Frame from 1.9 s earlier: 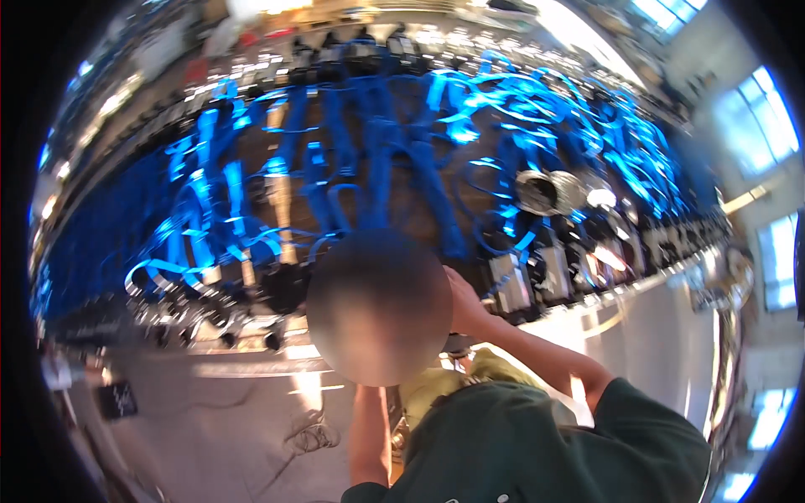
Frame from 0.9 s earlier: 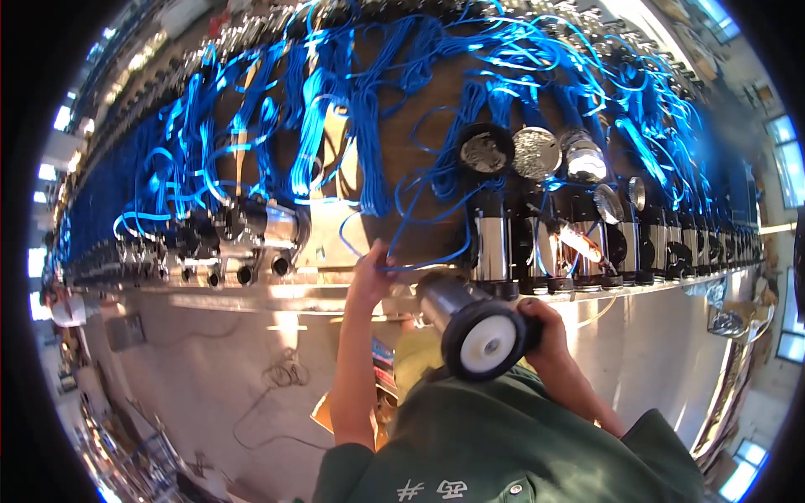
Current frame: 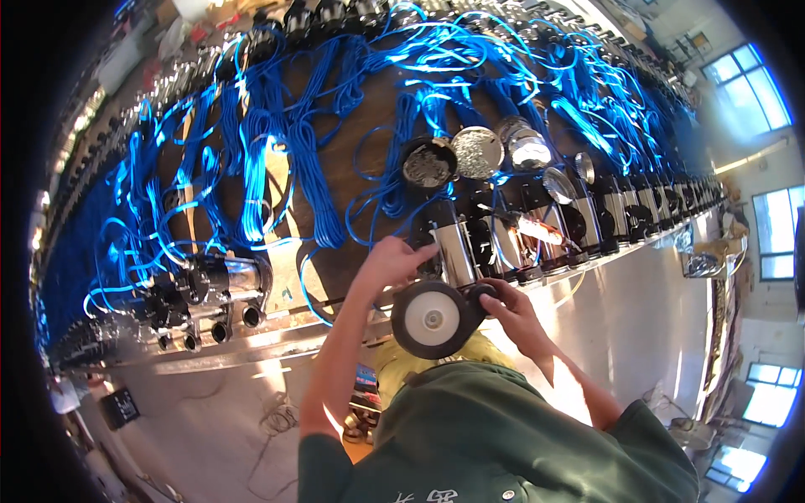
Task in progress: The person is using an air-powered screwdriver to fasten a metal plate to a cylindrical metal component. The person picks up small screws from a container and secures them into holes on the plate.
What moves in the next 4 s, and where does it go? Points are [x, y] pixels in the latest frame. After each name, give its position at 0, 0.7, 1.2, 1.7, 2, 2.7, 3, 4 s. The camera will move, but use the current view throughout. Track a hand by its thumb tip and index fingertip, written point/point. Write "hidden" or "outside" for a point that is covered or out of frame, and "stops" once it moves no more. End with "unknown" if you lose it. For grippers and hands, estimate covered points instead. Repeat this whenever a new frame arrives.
round black cover plate: [425, 267] [371, 279] [434, 320] [434, 319] [432, 318] [440, 322] stops
orange air screwdriver: [538, 230] [538, 230] [538, 230] [538, 230] [538, 230] [519, 232] [512, 232] [636, 279]
left hand: [425, 254]/[403, 271] [373, 299]/[374, 259] [461, 342]/[432, 323] [461, 338]/[430, 316] [460, 336]/[436, 319] [479, 185]/[481, 177] [464, 159]/[465, 151] [454, 133]/[456, 133]
right hand: [483, 298]/[480, 284] [586, 291]/[596, 271] [539, 271]/[543, 252] [487, 307]/[486, 279] [485, 307]/[482, 282] [521, 219]/[509, 223] [509, 211]/[496, 217] [640, 267]/[637, 250]

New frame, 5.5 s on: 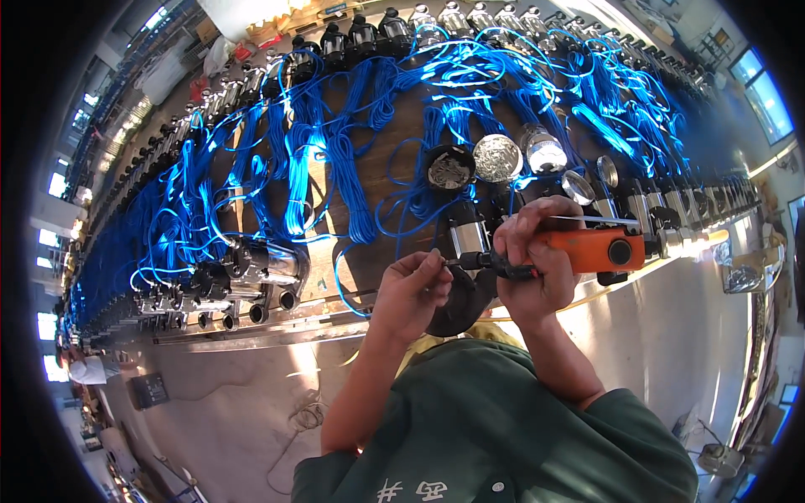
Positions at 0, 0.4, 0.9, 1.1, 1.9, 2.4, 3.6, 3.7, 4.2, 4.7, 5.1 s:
steel cylindrical pump with black housing: [460, 302] [460, 302] [460, 302] [460, 302] [460, 302] [460, 302] [460, 302] [460, 302] [460, 302] [460, 302] [450, 267]
round black cover plate: [455, 307] [455, 307] [455, 307] [455, 307] [455, 307] [455, 307] [455, 307] [455, 307] [455, 307] [455, 307] [470, 242]
orange air screwdriver: [579, 250] [580, 243] [570, 259] [549, 255] [480, 238] [493, 254] [460, 326] [452, 332] [438, 336] [497, 293] [550, 231]
handful of small screws: [443, 262] [446, 259] [441, 266] [450, 256] [413, 308] [396, 332] hidden hidden hidden hidden hidden
left hand: [429, 251]/[438, 262] [431, 246]/[438, 256] [435, 249]/[440, 265] [452, 239]/[448, 260] [426, 311]/[418, 316] [387, 315]/[394, 313] [445, 334]/[441, 316] [447, 333]/[440, 312] [388, 328]/[386, 315] [400, 274]/[409, 281] [439, 208]/[439, 220]
right hand: [539, 248]/[544, 205] [536, 244]/[554, 204] [531, 264]/[539, 218] [509, 250]/[520, 210] [454, 249]/[456, 227] [461, 252]/[461, 217] [452, 317]/[451, 293] [449, 321]/[447, 304] [445, 328]/[437, 305] [470, 271]/[480, 235] [508, 234]/[513, 214]

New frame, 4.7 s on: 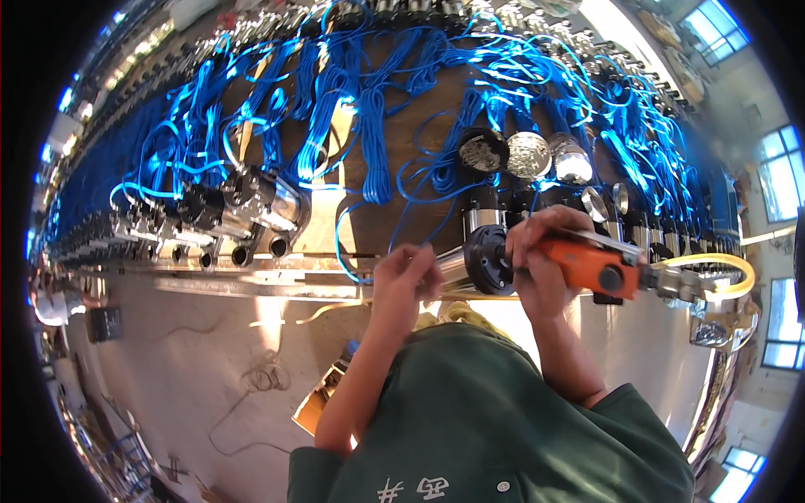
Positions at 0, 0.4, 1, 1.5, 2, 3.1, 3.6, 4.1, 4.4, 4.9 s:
steel cylindrical pump with black housing: [470, 264] [465, 247] [444, 245] [440, 250] [453, 241] [479, 278] [473, 283] stops
round black cover plate: [491, 259] [502, 225] [481, 217] [474, 224] [482, 216] [497, 279] [491, 284] stops
orange air screwdriver: [589, 267] [578, 231] [573, 192] [566, 212] [520, 218] [539, 249] [574, 247] [636, 263] [629, 273] [585, 280]
handful of small screws: hidden hidden hidden hidden hidden hidden hidden [501, 263] [503, 268] [455, 261]
left hand: [423, 242]/[429, 251] [463, 186]/[461, 198] [460, 183]/[460, 189] [457, 183]/[455, 194] [449, 176]/[453, 187] [445, 242]/[454, 252] [444, 246]/[452, 258] [492, 262]/[495, 256] [495, 266]/[497, 265] [465, 240]/[471, 252]
right hand: [528, 248]/[548, 213] [539, 225]/[549, 207] [547, 180]/[554, 168] [551, 214]/[542, 206] [509, 234]/[502, 228] [528, 268]/[518, 256] [559, 266]/[544, 242] [611, 258]/[623, 227] [602, 268]/[617, 240] [539, 268]/[560, 248]

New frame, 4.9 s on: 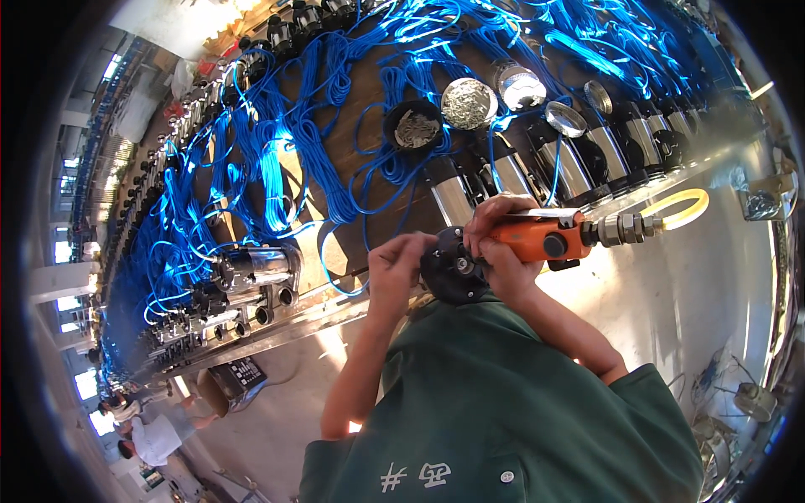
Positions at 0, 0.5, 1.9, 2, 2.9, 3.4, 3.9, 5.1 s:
steel cylindrical pump with black housing: [450, 267] [450, 267] [472, 258] [458, 262] stops
orange air screwdriver: [541, 238] [526, 234] [584, 282] [578, 287] [629, 256] [638, 250] [637, 255] [598, 249]
handful of small screws: [408, 260] [383, 263] hidden hidden [475, 244] [481, 238] [487, 237] hidden
left hand: [411, 235]/[425, 242] [373, 252]/[381, 245] [472, 253]/[485, 238] [446, 230]/[459, 215] [466, 217]/[481, 229] [469, 226]/[485, 229] [476, 222]/[492, 233] [426, 264]/[434, 267]
right hand: [478, 243]/[489, 214] [467, 241]/[471, 211] [543, 277]/[555, 252] [539, 277]/[551, 257] [592, 256]/[605, 214] [603, 243]/[615, 203] [605, 251]/[617, 215] [549, 248]/[560, 206]

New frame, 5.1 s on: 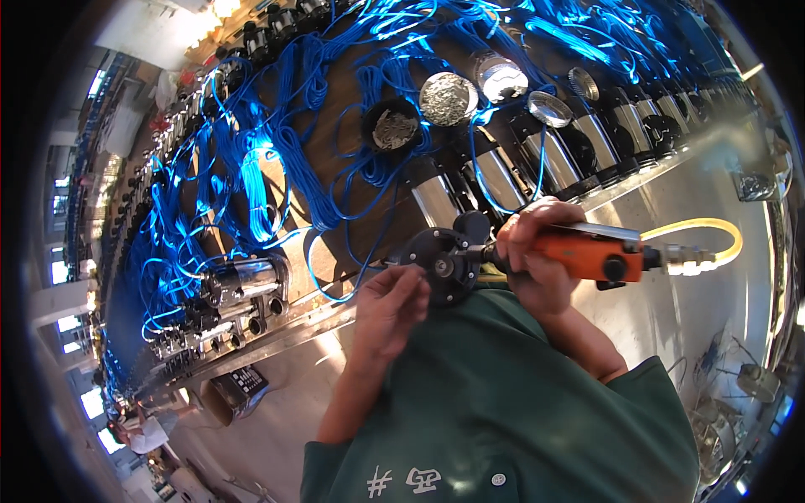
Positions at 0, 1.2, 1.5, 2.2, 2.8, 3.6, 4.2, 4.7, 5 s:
orange air screwdriver: [584, 254] [546, 293] [527, 297] [622, 294] [632, 291] [609, 292] [598, 283] [598, 279] [588, 272]
slotted round steel cap: hidden hidden hidden [524, 75] [540, 185] [459, 288] [463, 267] [459, 279] [465, 291]
left hand: [407, 271]/[416, 274] [431, 305]/[431, 290] [432, 300]/[427, 280] [493, 129]/[490, 121] [498, 195]/[504, 157] [446, 316]/[465, 281] [467, 299]/[459, 241] [457, 312]/[449, 246] [468, 316]/[459, 263]
right hand: [530, 254]/[541, 208] [491, 290]/[506, 269] [467, 297]/[475, 269] [595, 285]/[601, 256] [612, 278]/[620, 259] [582, 290]/[587, 267] [573, 280]/[578, 261] [576, 279]/[578, 259] [566, 270]/[568, 252]

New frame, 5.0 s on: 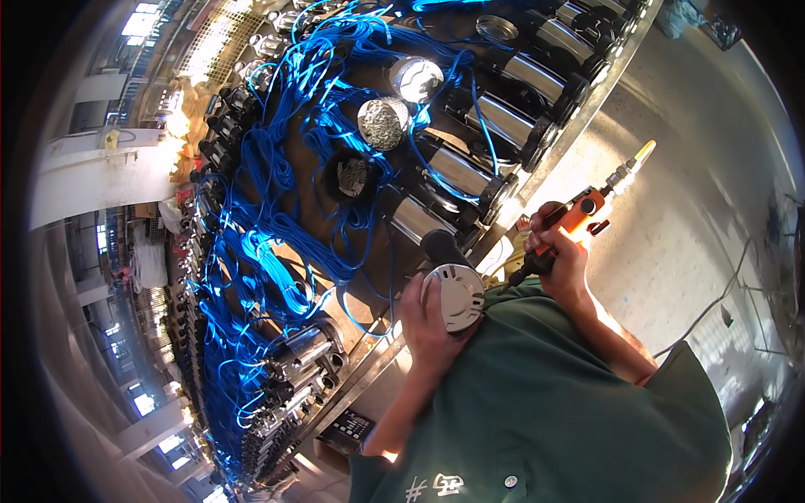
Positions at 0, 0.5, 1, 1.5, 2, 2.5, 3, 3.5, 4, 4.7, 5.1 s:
steel cylindrical pump with black housing: [443, 274] [428, 263] [427, 265] [425, 265] [425, 269] [421, 272] [417, 280] stops
orange air screwdriver: [570, 224] [494, 207] [465, 202] [469, 209] [468, 206] [485, 210] [564, 221] [608, 227] [576, 213] [556, 201] [450, 215]
slotted round steel cap: [452, 298] [419, 283] [415, 280] [413, 278] [418, 282] stops
small silver screws: hidden hidden hidden hidden hidden hidden hidden [342, 176] [338, 181] [338, 221] [381, 277]
left hand: [476, 314]/[434, 277] [439, 310]/[413, 261] [449, 306]/[401, 265] [460, 301]/[383, 281] [453, 310]/[387, 282] [401, 292]/[347, 273] [358, 179]/[358, 169] [331, 179]/[338, 173] [328, 178]/[337, 180] [328, 217]/[336, 213] [357, 274]/[370, 269]
right hand: [545, 233]/[541, 214] [477, 229]/[464, 213] [451, 224]/[444, 214] [452, 229]/[443, 215] [451, 227]/[442, 212] [466, 229]/[458, 209] [533, 230]/[523, 194] [573, 264]/[579, 204] [523, 202]/[528, 203] [516, 188]/[498, 176] [441, 232]/[417, 161]

